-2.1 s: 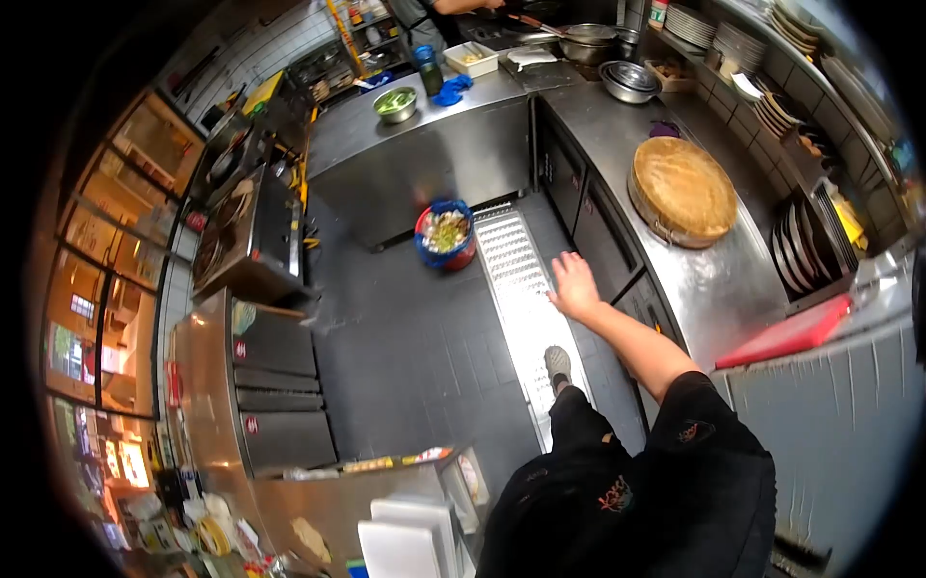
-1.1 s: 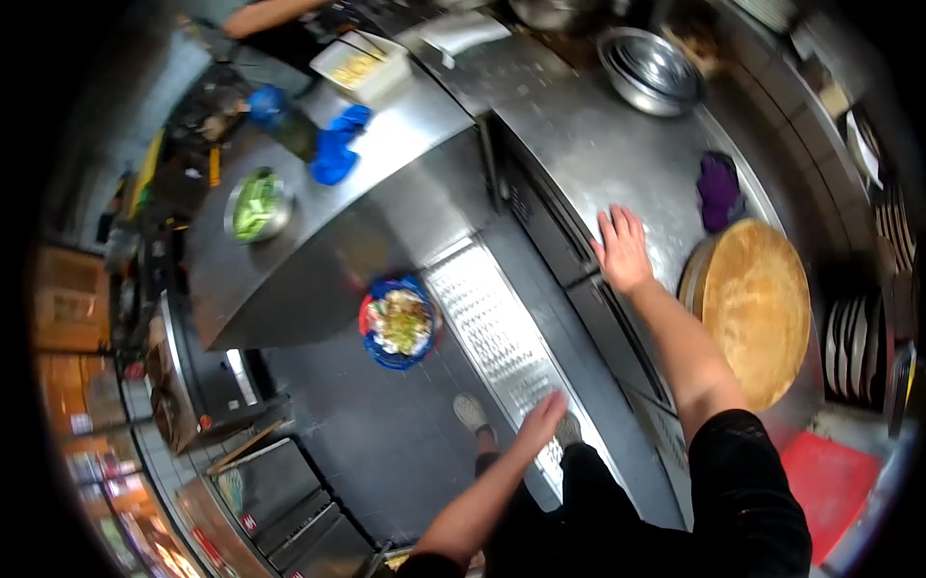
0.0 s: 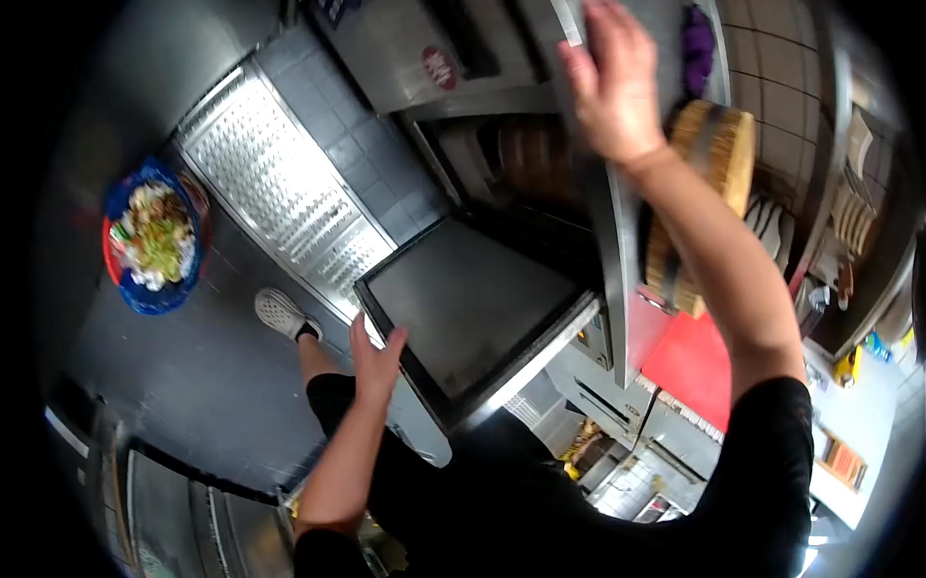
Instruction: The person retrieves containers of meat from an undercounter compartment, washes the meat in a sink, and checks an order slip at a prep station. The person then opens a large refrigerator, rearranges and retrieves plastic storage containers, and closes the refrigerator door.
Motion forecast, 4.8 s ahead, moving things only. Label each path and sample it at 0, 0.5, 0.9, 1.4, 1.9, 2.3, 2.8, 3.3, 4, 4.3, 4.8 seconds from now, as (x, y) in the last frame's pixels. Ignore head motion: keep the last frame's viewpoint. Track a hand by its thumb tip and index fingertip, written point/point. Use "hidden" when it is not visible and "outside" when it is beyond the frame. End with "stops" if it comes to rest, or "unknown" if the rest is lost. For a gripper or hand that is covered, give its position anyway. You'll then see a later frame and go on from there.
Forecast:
stainless steel cabinet door: (472, 312) (506, 311) stops
large translucent plastic tub: hidden (483, 153) (451, 212) (371, 263) (354, 198) stops
small white container of raw meat: hidden hidden (460, 187) (363, 253) (349, 197) stops
left hand: (400, 330)/(359, 314) (482, 183)/(475, 177) (383, 233)/(384, 234) (304, 301)/(303, 292) unknown
right hand: (571, 50)/(594, 4) (567, 53)/(555, 14) (559, 43)/(571, 5) (582, 38)/(598, 3) unknown

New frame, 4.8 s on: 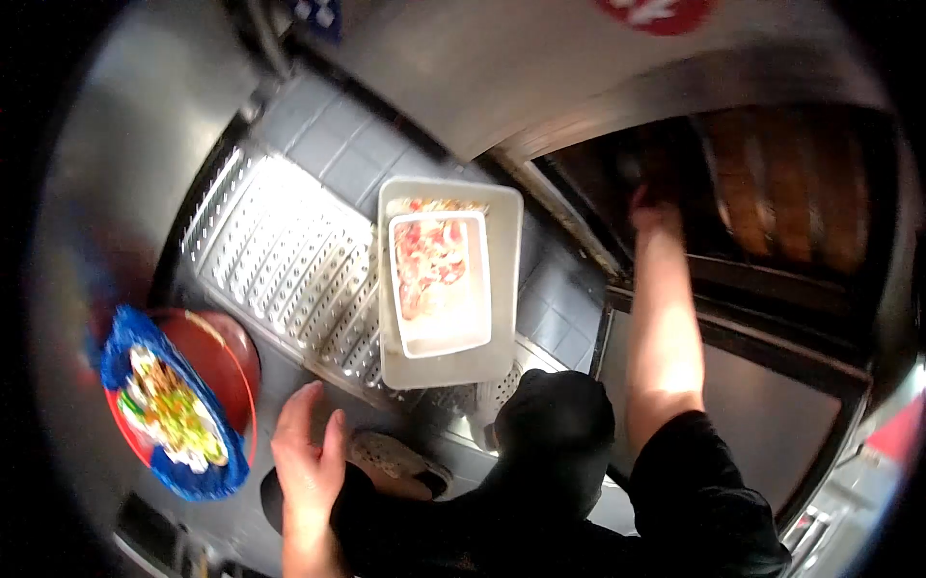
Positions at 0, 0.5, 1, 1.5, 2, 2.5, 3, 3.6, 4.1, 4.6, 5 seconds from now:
large translucent plastic tub: (450, 285) (450, 285) (450, 285) (450, 285) (449, 285) (438, 275) (450, 278) (429, 279) (427, 290) (676, 574) hidden
small white container of raw meat: (440, 282) (440, 282) (440, 282) (440, 282) (440, 282) (440, 282) (422, 299) (255, 306) (231, 341) hidden hidden
steel bowl of yellow chicken pieces: (647, 166) (595, 236) (304, 347) hidden hidden hidden hidden hidden hidden hidden hidden
left hand: (333, 420)/(315, 392) (392, 378)/(384, 333) outside/(195, 501) unknown
right hand: (671, 173)/(656, 171) (624, 304)/(625, 291) outside/(500, 521) unknown

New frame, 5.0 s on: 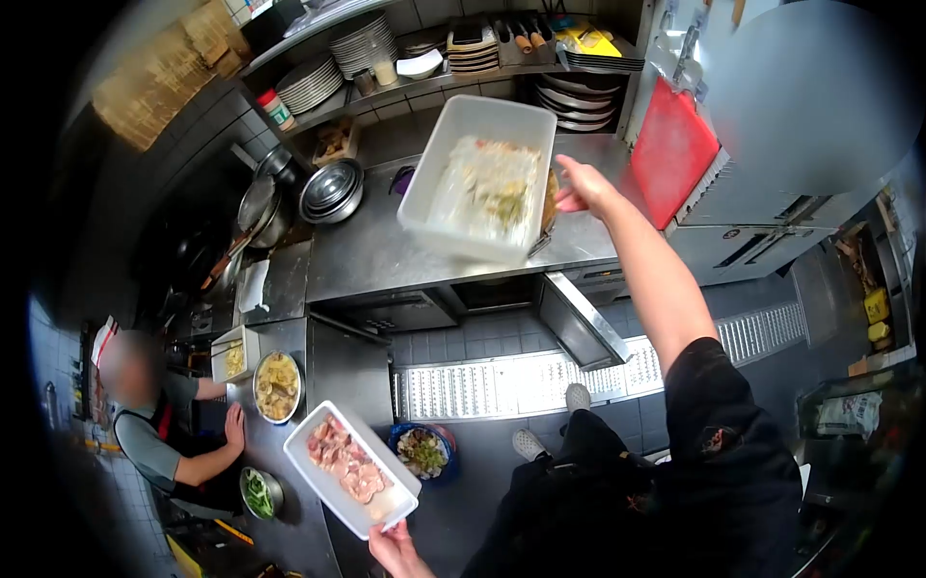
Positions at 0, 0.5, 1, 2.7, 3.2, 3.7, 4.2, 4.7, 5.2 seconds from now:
stainless steel cabinet door: (580, 322) (555, 329) (491, 296) hidden hidden hidden hidden hidden hidden
large translucent plastic tub: (480, 179) (501, 127) stops
small white container of raw meat: (350, 467) (389, 456) (554, 335) hidden hidden hidden (658, 244) (655, 236) (662, 252)
white paper order slip: hidden hidden hidden (258, 10) (258, 10) (252, 6) (247, 3) (285, 61) (286, 60)
left hand: (380, 523)/(375, 510) (407, 515)/(403, 502) (507, 388)/(508, 371) unknown
right hand: (558, 171)/(560, 188) (578, 343)/(584, 356) (586, 359)/(580, 354) unknown

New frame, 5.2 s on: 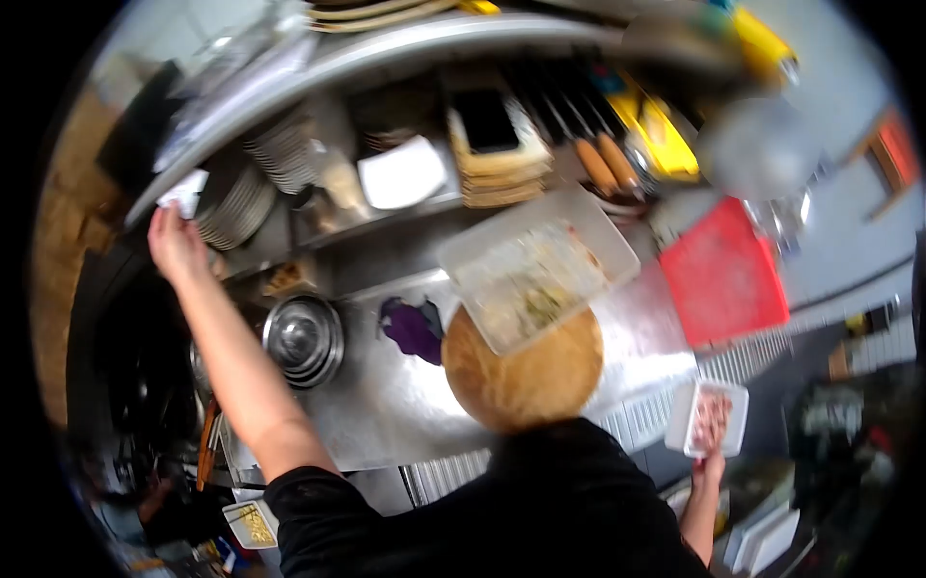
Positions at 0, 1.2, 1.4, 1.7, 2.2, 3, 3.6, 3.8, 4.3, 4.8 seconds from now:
large translucent plastic tub: (537, 269) (598, 357) (597, 393) (601, 431) (713, 425) (811, 395) (855, 380) (861, 362) (869, 304) (874, 279)
small white container of raw meat: (710, 419) (735, 455) (726, 453) (717, 457) (748, 521) (800, 476) (831, 464) (844, 445) (878, 369) (878, 353)
left hand: (172, 204)/(167, 201) (534, 420)/(532, 412) (538, 472)/(536, 465) (526, 501)/(530, 498) (669, 456)/(676, 450) (801, 416)/(801, 415) (857, 384)/(857, 384) (864, 364)/(863, 364) (872, 311)/(872, 312) (876, 282)/(876, 281)
right hand: (711, 441)/(709, 440) (736, 479)/(732, 476) (733, 475)/(730, 471) (725, 481)/(721, 476) (741, 544)/(738, 538) (795, 495)/(793, 492) (827, 480)/(826, 476) (841, 457)/(840, 454) (877, 381)/(876, 380) (879, 361)/(877, 360)

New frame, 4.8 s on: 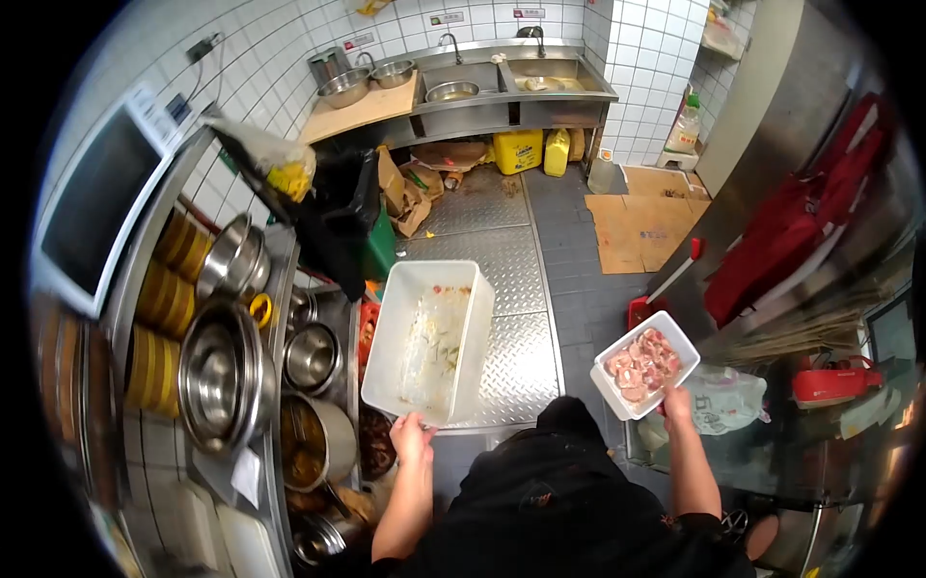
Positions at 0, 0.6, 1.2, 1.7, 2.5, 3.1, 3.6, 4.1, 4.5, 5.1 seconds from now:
large translucent plastic tub: (428, 342) (393, 194) (360, 129) (362, 105) (365, 96) stops
small white container of raw meat: (645, 364) (538, 159) (448, 95) (441, 76) (434, 69) (431, 67) (435, 70) (433, 69) (438, 65) (430, 56)
left hand: (418, 417)/(416, 413) (388, 233)/(387, 234) (355, 145)/(355, 146) (363, 108)/(365, 111) (426, 73)/(428, 78) (425, 73)/(424, 77) (427, 75)/(426, 78) (425, 74)/(424, 76) (428, 69)/(427, 71) (426, 54)/(422, 60)
right hand: (665, 382)/(658, 386) (554, 164)/(552, 170) (465, 90)/(465, 95) (453, 72)/(454, 77) (453, 66)/(456, 70) (442, 58)/(446, 61) (431, 71)/(435, 70) (437, 79)/(437, 78) (430, 70)/(433, 69) (431, 63)/(433, 62)

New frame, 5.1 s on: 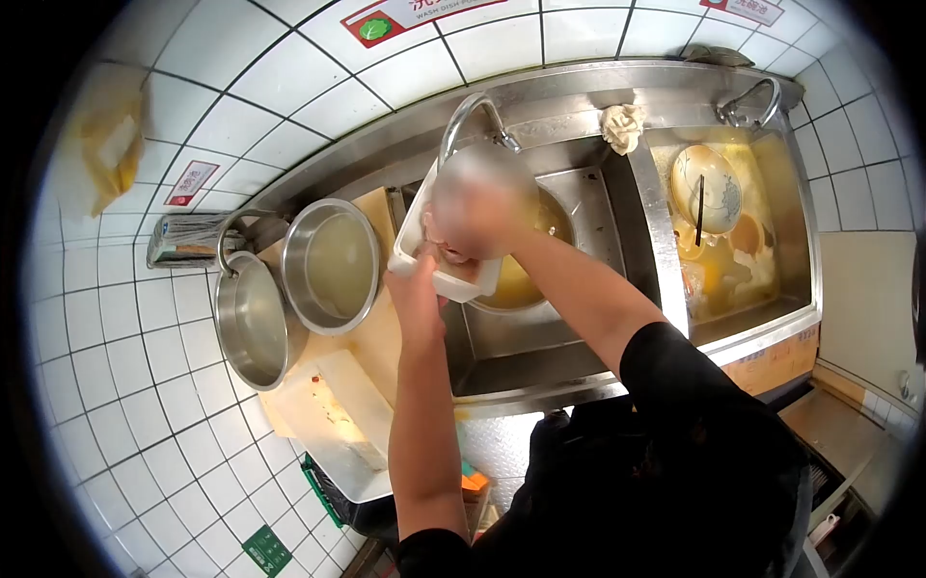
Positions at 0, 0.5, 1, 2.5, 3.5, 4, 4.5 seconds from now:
large translucent plastic tub: (340, 425) (340, 425) (340, 425) (340, 425) (340, 425) (340, 425) (377, 449)
small white container of raw meat: (446, 238) (443, 227) (449, 229) (449, 276) (433, 320) (325, 532) (332, 548)
left hand: (434, 258)/(418, 248) (439, 220)/(407, 223) (442, 224)/(413, 229) (460, 335)/(461, 315) (457, 372)/(451, 345) (375, 569)/(363, 538) (366, 571)/(357, 552)
right hand: (447, 221)/(450, 204) (450, 204)/(453, 187) (457, 201)/(460, 193) (507, 185)/(514, 175) (541, 154)/(534, 158) (380, 420)/(392, 413) (417, 439)/(403, 423)

